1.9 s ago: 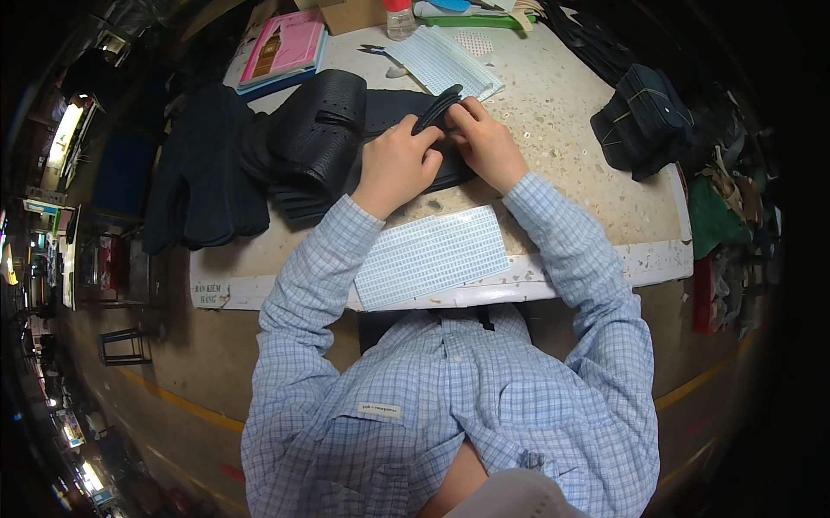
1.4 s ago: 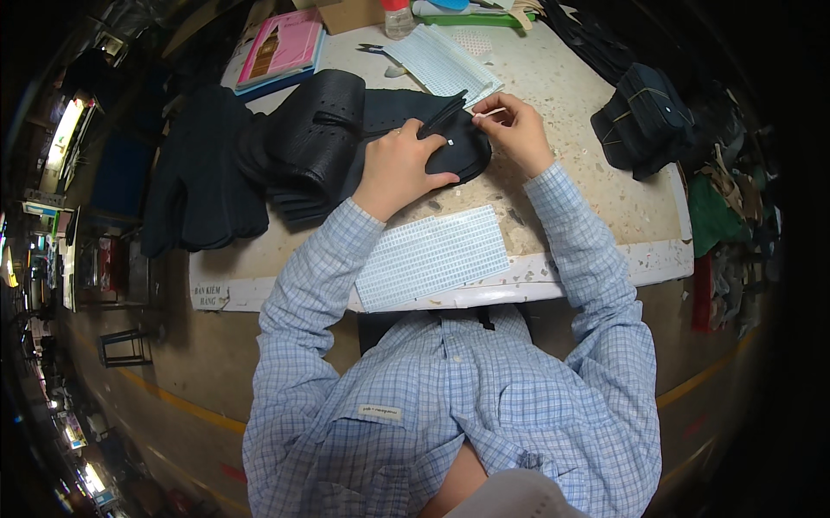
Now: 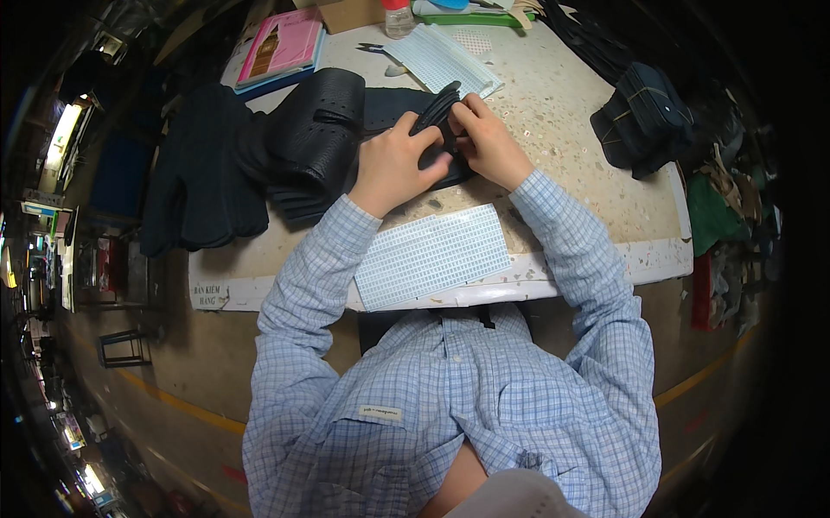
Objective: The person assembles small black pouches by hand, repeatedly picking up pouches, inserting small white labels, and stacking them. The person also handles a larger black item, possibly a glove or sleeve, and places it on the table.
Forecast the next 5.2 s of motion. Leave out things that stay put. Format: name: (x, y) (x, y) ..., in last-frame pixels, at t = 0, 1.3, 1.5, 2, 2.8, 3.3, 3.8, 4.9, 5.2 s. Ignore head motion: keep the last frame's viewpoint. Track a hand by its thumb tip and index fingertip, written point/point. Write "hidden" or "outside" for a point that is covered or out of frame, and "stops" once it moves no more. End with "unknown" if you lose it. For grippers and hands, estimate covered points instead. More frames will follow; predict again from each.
stack of black leather shoe uppers: (363, 142) (372, 142) (353, 145) (350, 153) (352, 123) (352, 123) (352, 123) (366, 140) (369, 140)
pale blue sheet of small labels: (432, 256) (432, 256) (432, 256) (432, 256) (446, 178) (440, 183) (451, 189) (458, 239) (458, 239)
left hand: (438, 160)/(436, 142) (368, 129)/(366, 121) (229, 125)/(243, 116) (345, 83)/(363, 85) (413, 152)/(409, 148) (413, 149)/(409, 149) (407, 135)/(419, 144) (441, 177)/(443, 150) (432, 164)/(445, 142)
right hand: (461, 145)/(459, 128) (481, 102)/(455, 120) (425, 98)/(428, 100) (379, 129)/(376, 125) (479, 140)/(478, 124) (467, 140)/(464, 125) (475, 158)/(466, 136) (457, 153)/(457, 149) (481, 127)/(483, 117)

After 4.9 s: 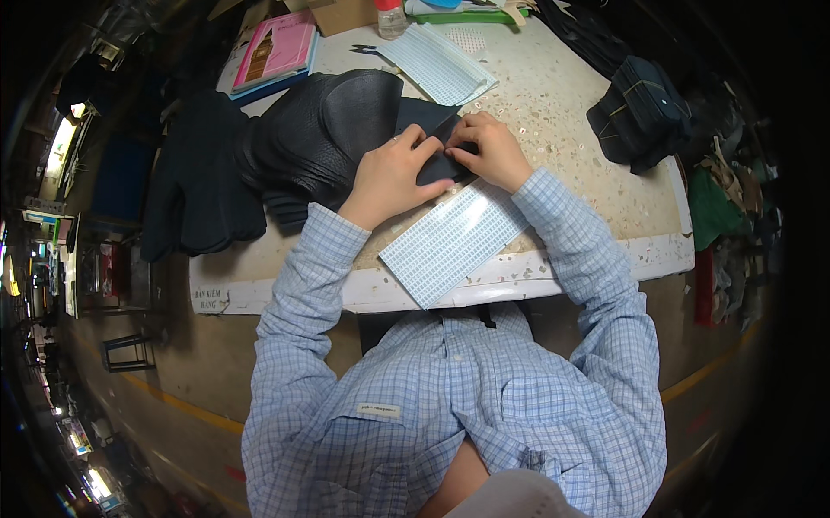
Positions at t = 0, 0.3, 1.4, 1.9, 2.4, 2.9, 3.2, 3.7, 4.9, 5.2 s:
stack of black leather shoe uppers: (361, 142) (363, 142) (363, 139) (357, 144) (349, 145) (385, 135) (380, 141) (385, 139) (375, 137) (353, 133)
pale blue sheet of small labels: (454, 241) (454, 241) (454, 241) (454, 241) (454, 241) (454, 241) (454, 241) (454, 241) (315, 56) (307, 91)
left hand: (437, 177)/(438, 150) (427, 164)/(439, 142) (438, 164)/(433, 151) (265, 208)/(251, 191) (282, 171)/(243, 157) (327, 160)/(292, 115) (329, 169)/(311, 134) (381, 221)/(379, 134) (277, 103)/(268, 89) (256, 179)/(262, 150)
right hand: (453, 153)/(453, 148) (476, 125)/(478, 116) (469, 116)/(471, 107) (481, 93)/(460, 104) (482, 100)/(461, 107) (496, 94)/(465, 111) (495, 78)/(464, 105) (497, 91)/(490, 89) (443, 130)/(473, 97) (369, 75)/(389, 17)

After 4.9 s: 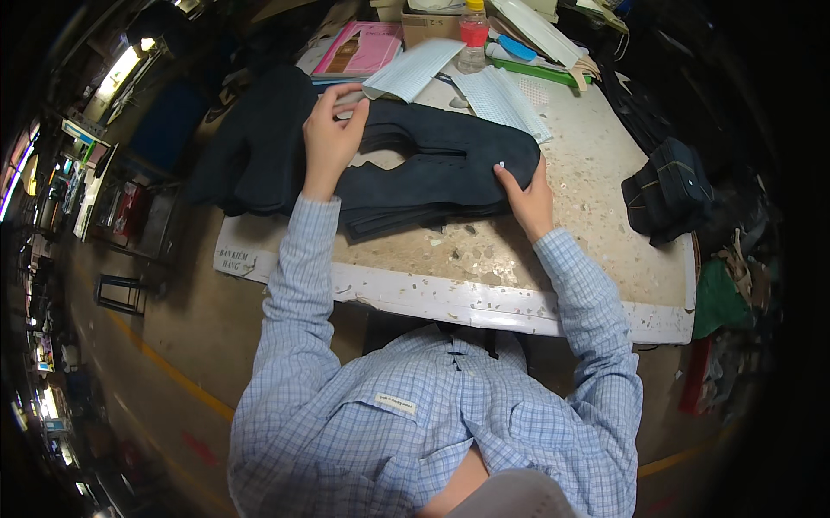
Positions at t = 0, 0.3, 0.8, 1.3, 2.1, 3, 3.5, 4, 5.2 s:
stack of black leather shoe uppers: (434, 158) (422, 147) (414, 160) (485, 189) (481, 163) (503, 256) (487, 282) (511, 197) (565, 243)
pale blue sheet of small labels: (412, 70) (413, 97) stops
left hand: (362, 100)/(356, 85) (333, 158)/(344, 135) (348, 159)/(431, 176) (385, 162)/(522, 166) (408, 137)/(446, 163) (433, 215)/(488, 240) (405, 233)/(436, 288) (441, 293)/(379, 167) (565, 300)/(555, 272)
right hand: (496, 168)/(528, 146) (451, 101)/(481, 57) (429, 135)/outside (520, 224)/(564, 99) (528, 261)/(552, 231) (530, 281)/(493, 151) (515, 303)/(456, 182) (536, 236)/(570, 124) (652, 265)/(628, 237)

